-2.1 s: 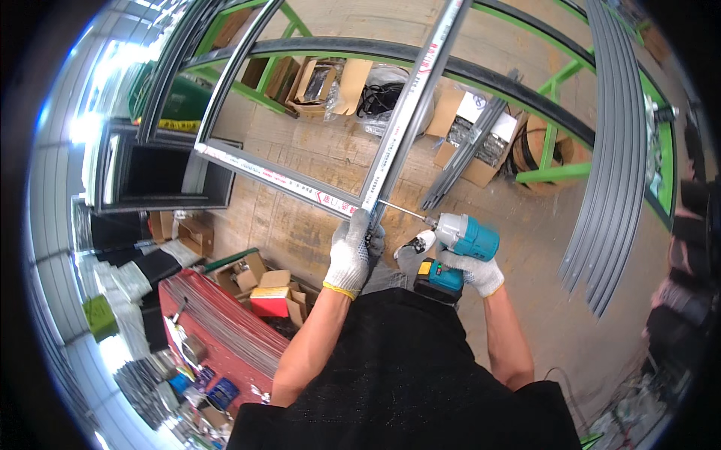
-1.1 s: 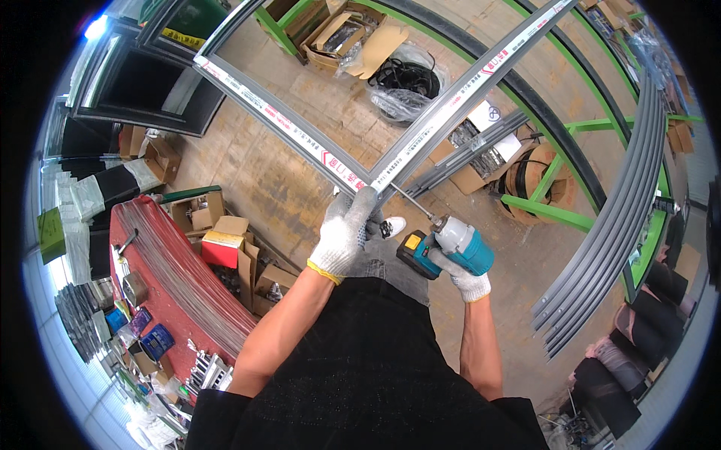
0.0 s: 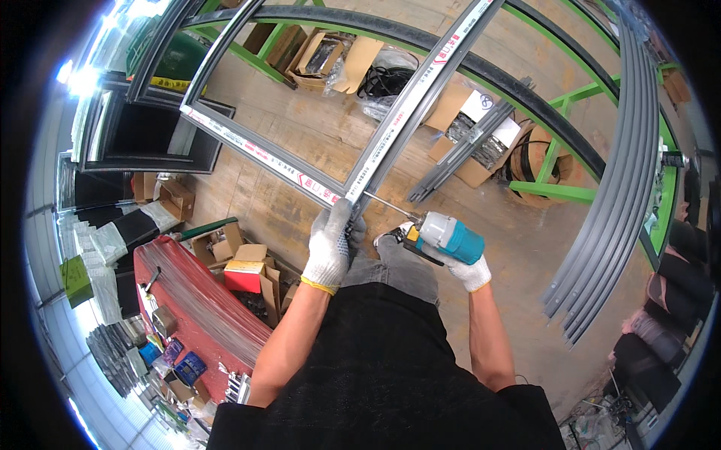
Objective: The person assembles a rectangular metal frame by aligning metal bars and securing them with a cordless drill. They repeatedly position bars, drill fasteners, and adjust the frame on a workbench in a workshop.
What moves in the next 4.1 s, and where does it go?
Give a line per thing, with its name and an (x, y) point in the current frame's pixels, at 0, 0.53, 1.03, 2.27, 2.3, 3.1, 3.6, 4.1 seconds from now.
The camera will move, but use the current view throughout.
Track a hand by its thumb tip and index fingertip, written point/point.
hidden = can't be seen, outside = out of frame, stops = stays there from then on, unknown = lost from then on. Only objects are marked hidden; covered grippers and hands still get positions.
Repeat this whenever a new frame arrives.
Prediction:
teal cordless drill: (449, 240) (476, 255) (392, 300) (293, 237) (298, 240) (295, 240) (293, 277) (307, 293)
three-sided metal frame: (261, 154) (259, 154) (284, 165) (258, 166) (258, 167) (262, 167) (280, 164) (280, 164)
left hand: (342, 196)/(355, 215) (337, 211)/(339, 222) (352, 150)/(342, 146) (388, 159)/(388, 164) (388, 158)/(387, 164) (387, 157)/(386, 158) (361, 111)/(341, 113) (198, 49)/(198, 62)
right hand: (425, 248)/(427, 229) (452, 257)/(460, 241) (373, 278)/(394, 278) (290, 231)/(313, 237) (293, 233)/(316, 240) (297, 233)/(316, 234) (289, 260)/(302, 266) (304, 273)/(316, 278)

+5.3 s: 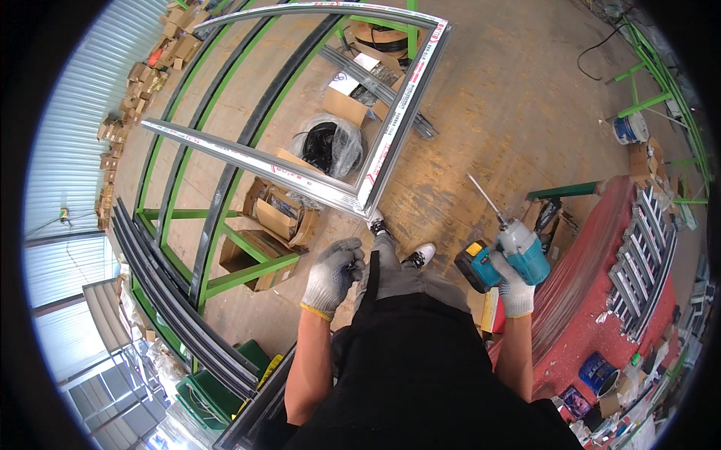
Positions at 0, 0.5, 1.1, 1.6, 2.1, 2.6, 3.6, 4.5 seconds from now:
teal cordless drill: (516, 253) (482, 261) (470, 272) (457, 278) (457, 246) (445, 235) (450, 231) (470, 237)
left hand: (347, 242)/(358, 242) (368, 247)/(372, 242) (352, 241)/(363, 230) (348, 246)/(351, 241) (328, 207)/(352, 225) (340, 199)/(356, 216) (348, 200)/(361, 218) (363, 204)/(377, 221)
right hand: (497, 255)/(505, 242) (456, 266)/(465, 247) (447, 282)/(453, 263) (447, 289)/(445, 265) (432, 261)/(440, 235) (426, 254)/(431, 224) (429, 248)/(429, 225) (446, 249)/(447, 234)

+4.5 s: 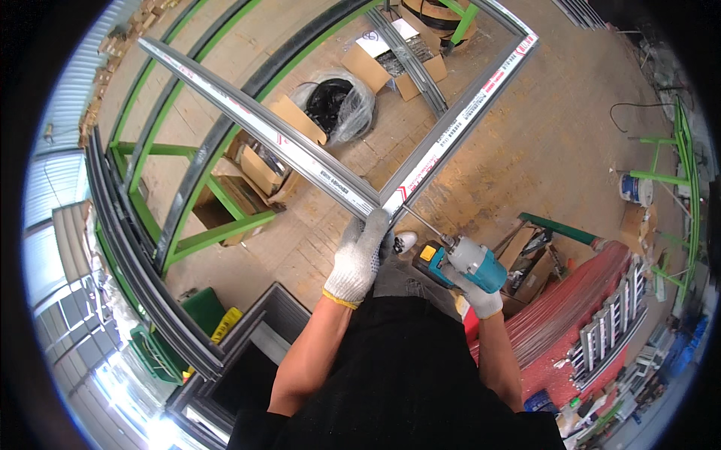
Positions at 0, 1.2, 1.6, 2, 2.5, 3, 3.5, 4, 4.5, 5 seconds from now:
teal cordless drill: (473, 264) (465, 261) (454, 254) (495, 261) (495, 290) (438, 306) (384, 307) (387, 280) (392, 300) (359, 244)
three-sided metal frame: (463, 119) (482, 105) (487, 106) (463, 91) (501, 84) (501, 84) (501, 84) (501, 84) (504, 89) (481, 72)
left hand: (380, 208)/(387, 227) (368, 209)/(375, 226) (366, 203)/(372, 223) (341, 176)/(351, 196) (411, 213)/(416, 209) (438, 174)/(431, 181) (445, 181)/(440, 186) (431, 172)/(420, 173) (434, 170)/(413, 163) (466, 129)/(450, 127)
right hand: (446, 268)/(451, 254) (444, 268)/(447, 248) (434, 265)/(441, 241) (481, 265)/(489, 241) (475, 287)/(489, 273) (419, 287)/(441, 289) (366, 289)/(389, 292) (361, 269)/(384, 267) (370, 283)/(396, 283) (364, 236)/(368, 225)

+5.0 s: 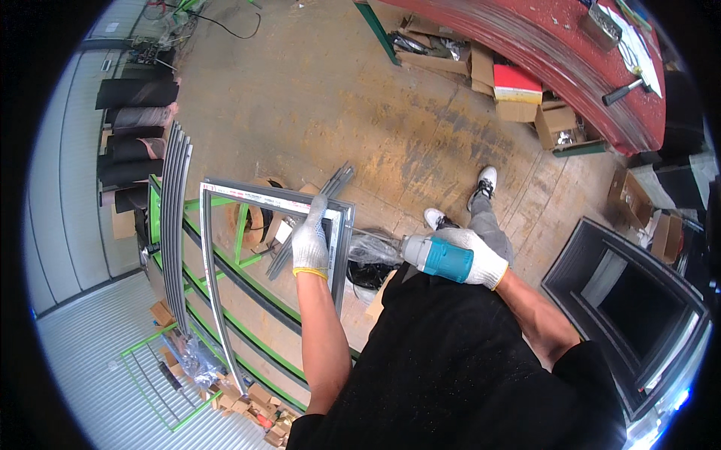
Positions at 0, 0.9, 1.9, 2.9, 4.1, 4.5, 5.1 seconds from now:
teal cordless drill: (438, 258) (425, 267) (425, 268) (442, 171) (352, 146) (363, 197) (373, 90)
three-sided metal frame: (274, 199) (273, 199) (275, 199) (269, 198) (263, 204) (265, 232) (236, 204)
left hand: (319, 197)/(328, 202) (324, 198)/(331, 202) (327, 201)/(328, 201) (326, 281)/(330, 274) (356, 250)/(362, 249) (367, 279)/(364, 273) (384, 220)/(385, 217)
right hand: (426, 258)/(422, 251) (420, 266)/(420, 255) (424, 268)/(416, 245) (456, 194)/(446, 178) (391, 163)/(369, 164) (386, 210)/(369, 208) (384, 119)/(376, 113)

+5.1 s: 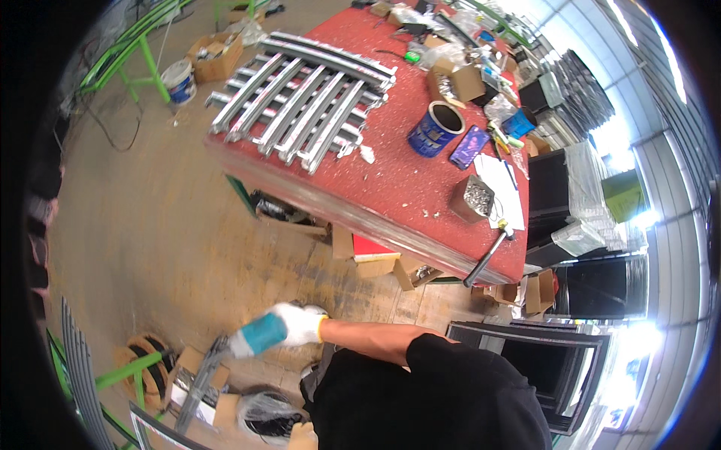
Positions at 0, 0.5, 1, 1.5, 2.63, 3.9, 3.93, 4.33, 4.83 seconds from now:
teal cordless drill: (258, 335) (407, 136) (410, 140) (411, 148) stops
three-sided metal frame: (171, 435) (197, 438) (220, 439) (240, 438) outside (142, 433) (140, 431) (130, 400) (130, 400)
left hand: (290, 420)/(288, 414) (282, 400)/(280, 395) (282, 393)/(278, 390) outside unknown
right hand: (268, 345)/(258, 337) (379, 142)/(386, 137) (390, 164)/(407, 158) (242, 411)/(232, 410) outside (307, 425)/(296, 415) (305, 416)/(298, 406) (308, 295)/(313, 286) (301, 76)/(302, 76)

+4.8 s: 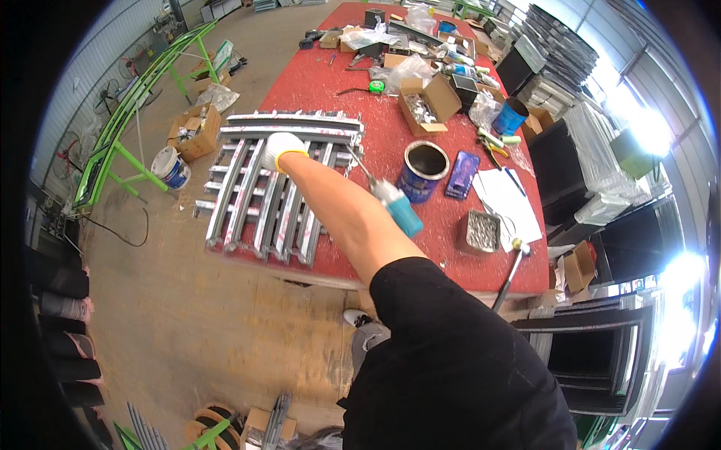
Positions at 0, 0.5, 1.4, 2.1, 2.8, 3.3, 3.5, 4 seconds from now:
short metal bar with label tape: (288, 133) (293, 139) (201, 204) (230, 415) outside outside outside outside
left hand: (299, 430)/(311, 431) (288, 397)/(300, 401) (215, 390)/(219, 384) (279, 422)/(279, 426) outside outside stops
right hand: (269, 158)/(272, 156) (290, 139)/(291, 139) (196, 204)/(200, 198) (236, 421)/(228, 401) (211, 421)/(215, 417) (207, 429)/(210, 427) stops

